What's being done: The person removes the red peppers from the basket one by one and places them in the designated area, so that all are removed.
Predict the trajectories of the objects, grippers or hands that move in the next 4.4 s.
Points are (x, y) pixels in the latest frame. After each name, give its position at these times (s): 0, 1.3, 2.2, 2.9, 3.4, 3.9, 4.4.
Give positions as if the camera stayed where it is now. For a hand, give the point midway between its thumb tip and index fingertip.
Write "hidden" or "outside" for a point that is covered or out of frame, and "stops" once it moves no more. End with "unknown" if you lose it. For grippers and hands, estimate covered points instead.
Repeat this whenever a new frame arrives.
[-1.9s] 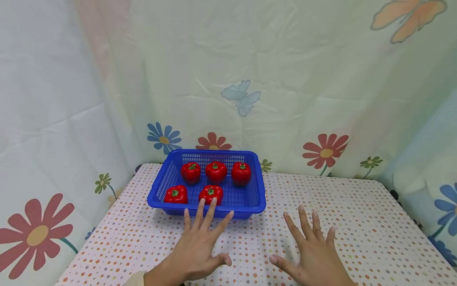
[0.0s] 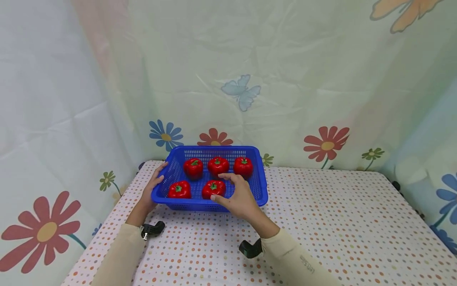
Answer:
red bell pepper: (214, 190) (213, 187) (244, 162) (278, 163) (276, 169) stops
right hand: (225, 187) (222, 186) (252, 158) (288, 156) (288, 163) (284, 154) (231, 167)

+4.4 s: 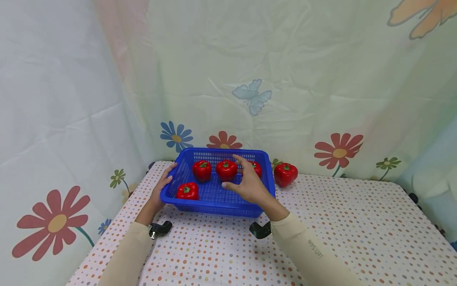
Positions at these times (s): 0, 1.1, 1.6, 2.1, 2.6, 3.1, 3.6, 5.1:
red bell pepper: (188, 191) (186, 191) (185, 190) (185, 190) (187, 188) (202, 177) (257, 155) (319, 177)
right hand: (240, 170) (197, 189) (196, 189) (195, 190) (197, 186) (213, 171) (269, 149) (336, 171)

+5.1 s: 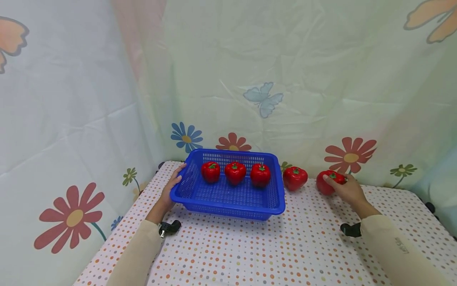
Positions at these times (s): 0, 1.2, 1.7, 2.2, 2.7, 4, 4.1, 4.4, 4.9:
red bell pepper: (261, 176) (261, 176) (260, 174) (260, 174) (260, 174) (295, 160) (303, 160) (338, 163) (368, 183)
right hand: (347, 175) (275, 170) (271, 168) (271, 171) (271, 173) (307, 156) (315, 156) (351, 160) (385, 180)

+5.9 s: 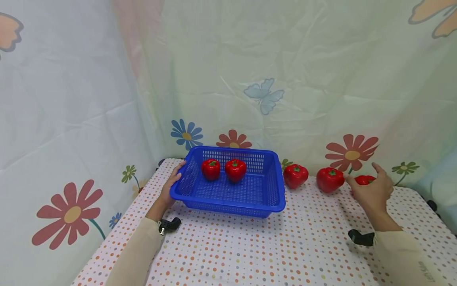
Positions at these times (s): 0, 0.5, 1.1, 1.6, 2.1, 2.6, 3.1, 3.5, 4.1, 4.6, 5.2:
red bell pepper: (236, 170) (236, 170) (236, 170) (235, 171) (234, 171) (234, 171) (235, 169) (233, 166) (250, 156) (285, 173) (301, 196)
right hand: (371, 171) (300, 153) (259, 148) (243, 161) (244, 163) (246, 166) (247, 165) (246, 163) (265, 152) (300, 168) (316, 193)

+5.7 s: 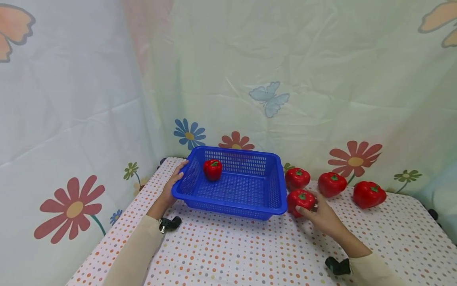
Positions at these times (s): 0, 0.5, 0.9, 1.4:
right hand: (314, 199) (300, 178) (257, 159) (232, 151)

